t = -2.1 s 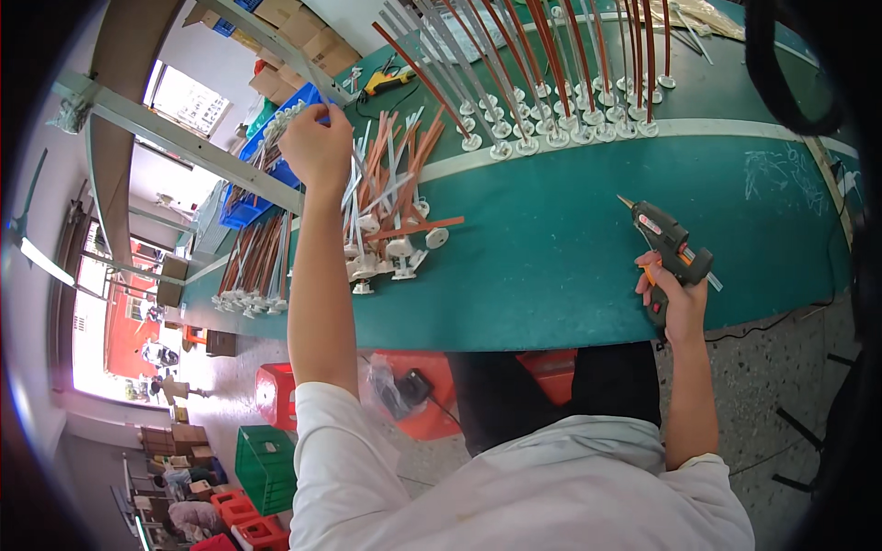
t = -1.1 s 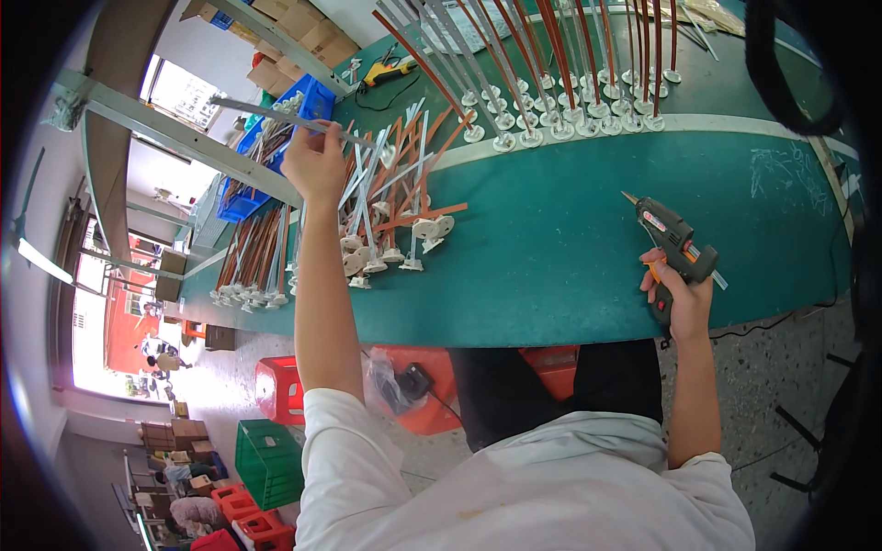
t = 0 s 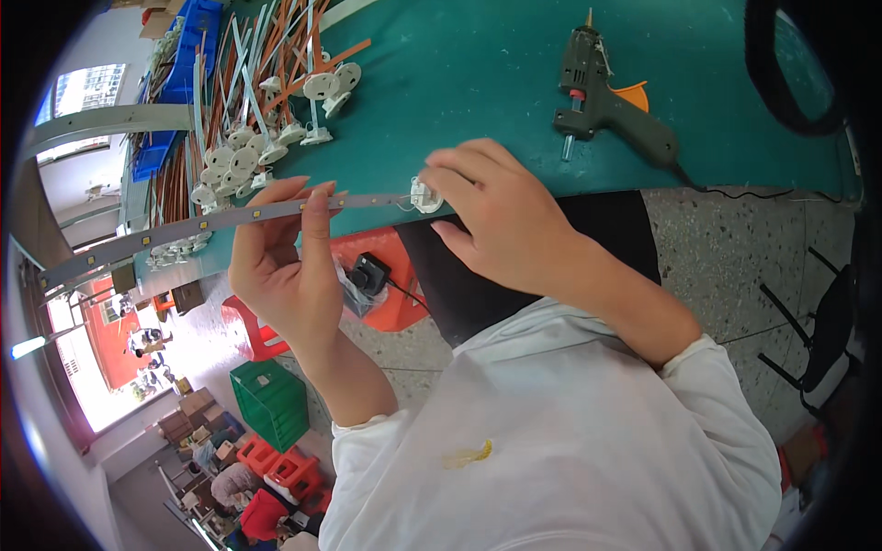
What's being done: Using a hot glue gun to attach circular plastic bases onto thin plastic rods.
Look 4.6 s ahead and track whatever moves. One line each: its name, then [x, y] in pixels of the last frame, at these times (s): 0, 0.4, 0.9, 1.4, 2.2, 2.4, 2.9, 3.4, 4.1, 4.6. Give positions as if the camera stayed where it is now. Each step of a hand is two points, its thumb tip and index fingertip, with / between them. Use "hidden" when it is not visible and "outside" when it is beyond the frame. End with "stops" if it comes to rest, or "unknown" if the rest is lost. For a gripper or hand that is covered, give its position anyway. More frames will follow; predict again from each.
dark green hot glue gun: [593, 94] [593, 94] [593, 94] [593, 94] [593, 94] [593, 94] [589, 96] [632, 183] [502, 260] [489, 259]
LED strip with round white base: [255, 214] [264, 227] [262, 226] [260, 214] [274, 253] [285, 250] [250, 246] [359, 105] [248, 208] [251, 216]
left hand: [320, 190]/[298, 177] [355, 197]/[326, 181] [392, 197]/[382, 193] [394, 196]/[383, 192] [398, 197]/[393, 195] [400, 199]/[395, 200] [389, 202]/[379, 199] [402, 193]/[397, 187] [387, 194]/[384, 195] [385, 196]/[381, 194]

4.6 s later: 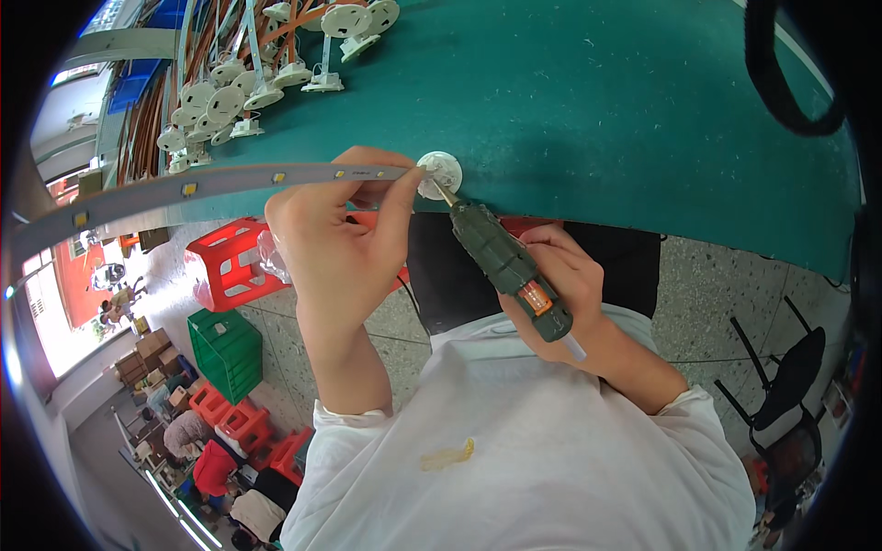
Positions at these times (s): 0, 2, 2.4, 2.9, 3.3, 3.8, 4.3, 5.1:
dark green hot glue gun: [506, 264] [494, 262] [511, 275] [505, 257] [502, 260] [505, 260] [496, 263] [486, 262]
LED strip with round white base: [227, 180] [202, 207] [206, 165] [221, 173] [221, 172] [212, 177] [190, 187] [195, 186]
right hand: [509, 281]/[508, 261] [498, 292]/[515, 278] [519, 300]/[526, 276] [514, 286]/[525, 273] [512, 288]/[523, 276] [514, 288]/[528, 279] [508, 292]/[522, 280] [502, 294]/[518, 279]

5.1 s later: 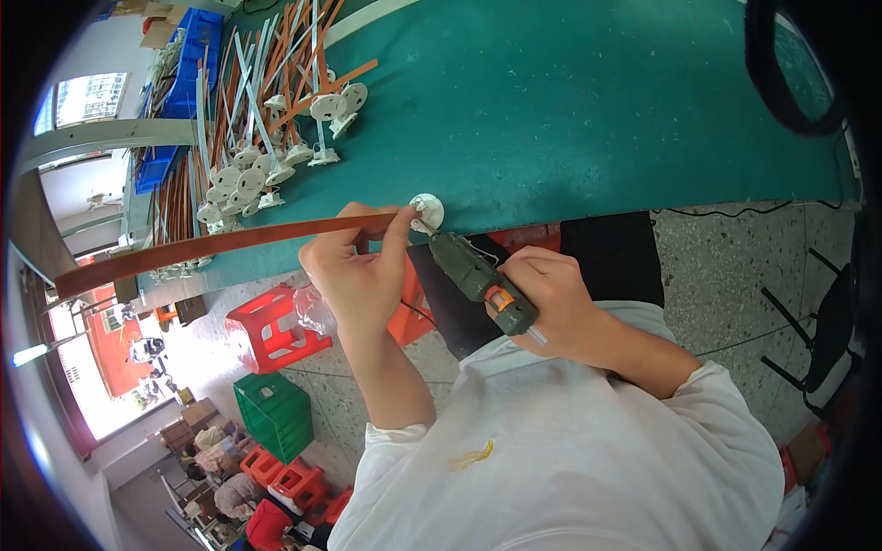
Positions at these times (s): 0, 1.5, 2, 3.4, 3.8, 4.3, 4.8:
dark green hot glue gun: [478, 278] [729, 96] [724, 99] [716, 98] [716, 92] [713, 90] [710, 88]
LED strip with round white base: [241, 240] outside outside outside outside stops
orange-backed strip with white base: hidden hidden [336, 6] [336, 6] [336, 6] [357, 42] [359, 81]
left hand: [405, 210]/[398, 213] outside/[348, 2] outside outside [289, 68]/[279, 69] [311, 131]/[303, 108] [307, 150]/[299, 140]
right hand: [498, 303]/[505, 286] [722, 113]/[706, 100] [711, 121]/[698, 106] [702, 120]/[688, 106] [701, 117]/[688, 103] [696, 109]/[684, 98] [695, 106]/[681, 95]

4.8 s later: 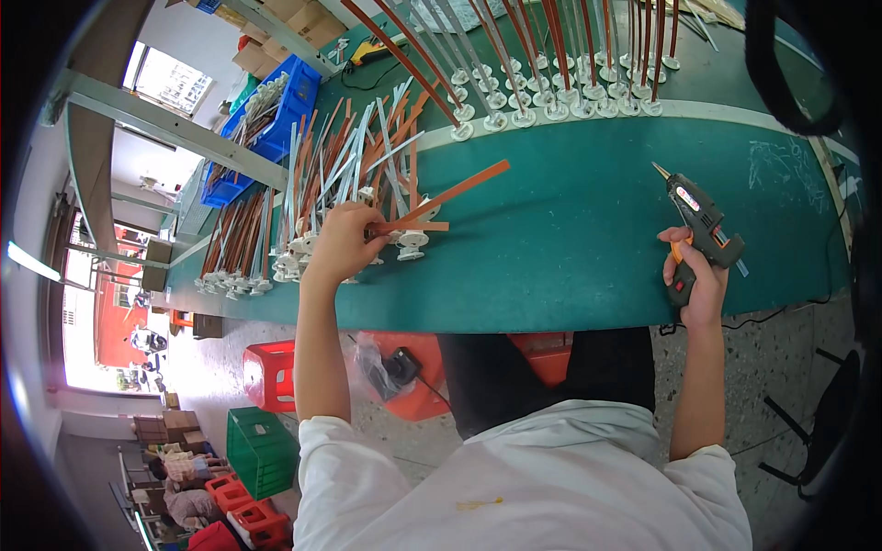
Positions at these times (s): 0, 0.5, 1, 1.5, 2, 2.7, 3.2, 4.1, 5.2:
dark green hot glue gun: [700, 223] [700, 222] [696, 222] [696, 221] [616, 353] [536, 382] [531, 381] stops
LED strip with round white base: hidden hidden hidden [376, 192] [354, 293] [373, 330] [372, 313] stops
orange-backed strip with white base: [441, 198] [455, 212] [464, 209] stops
left hand: [382, 235]/[378, 224] [377, 233]/[380, 215] [358, 203]/[350, 209] [378, 222]/[368, 217] [382, 293]/[379, 282] [471, 312]/[464, 306] [473, 307]/[468, 303] [472, 309]/[467, 304] [467, 312]/[466, 304]
right hand: [685, 240]/[676, 231] [684, 241]/[675, 233] [682, 242]/[673, 233] [680, 243]/[672, 233] [597, 375]/[598, 345] [537, 404]/[544, 380] [531, 400]/[537, 376] [530, 391]/[538, 376] [528, 399]/[538, 386]

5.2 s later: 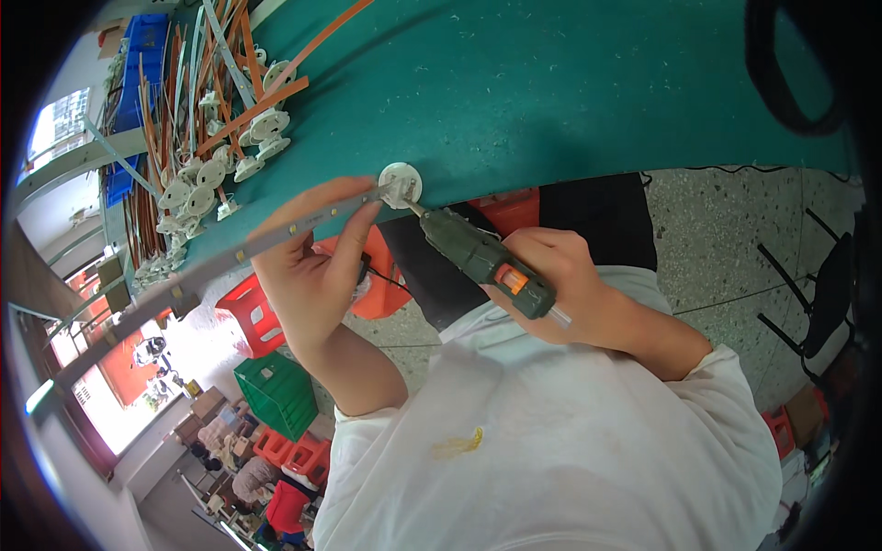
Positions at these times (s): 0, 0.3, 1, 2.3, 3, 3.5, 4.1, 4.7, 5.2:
dark green hot glue gun: [485, 259] [494, 274] [496, 254] [489, 261] [713, 75] [726, 41] [729, 44] [722, 34] [710, 30]
LED strip with round white base: [220, 264] [217, 278] [222, 242] [207, 258] [79, 129] outside outside stops
LED strip with round white base: [127, 164] [127, 164] [127, 164] [127, 164] [127, 164] [127, 164] [127, 164] [124, 202] [147, 259]
left hand: [363, 199]/[355, 188] [376, 203]/[368, 187] [387, 183]/[374, 190] [389, 184]/[375, 194] [215, 51]/[210, 65] outside [182, 98]/[164, 105] [161, 205]/[162, 212] [187, 247]/[183, 252]
right hand: [494, 291]/[502, 273] [501, 300]/[510, 281] [501, 280]/[516, 270] [504, 285]/[516, 273] [700, 127]/[675, 105] [718, 60]/[695, 47] [722, 61]/[707, 49] [713, 56]/[698, 38] [703, 56]/[683, 40]

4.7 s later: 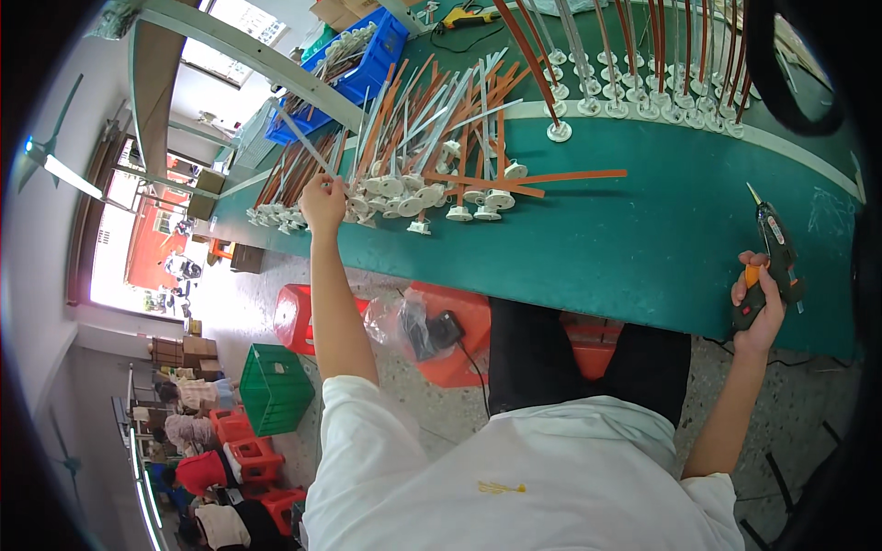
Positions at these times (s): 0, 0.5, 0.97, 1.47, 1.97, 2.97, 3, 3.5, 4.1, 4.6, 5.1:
dark green hot glue gun: [774, 252] [767, 249] [704, 303] [581, 364] [574, 355] [575, 351] [574, 351] [584, 353] [579, 348] stops
LED strip with round white base: [311, 149] [303, 205] [336, 274] [430, 257] [438, 249] [424, 269] [424, 277] [432, 242] [439, 233] stops
left hand: [341, 178]/[335, 183] [344, 225]/[336, 225] [414, 266]/[397, 262] [525, 279]/[519, 269] [523, 278]/[521, 267] [523, 280]/[521, 269] [523, 280]/[521, 270] [531, 283]/[530, 271] [537, 270]/[528, 264] stops
right hand: [764, 268]/[759, 254] [757, 267]/[748, 255] [681, 315]/[671, 308] [578, 386]/[585, 363] [570, 373]/[583, 365] [572, 370]/[588, 371] [572, 370]/[588, 370] [579, 375]/[590, 369] [573, 364]/[583, 357] [571, 367]/[585, 364] [571, 371]/[586, 367]

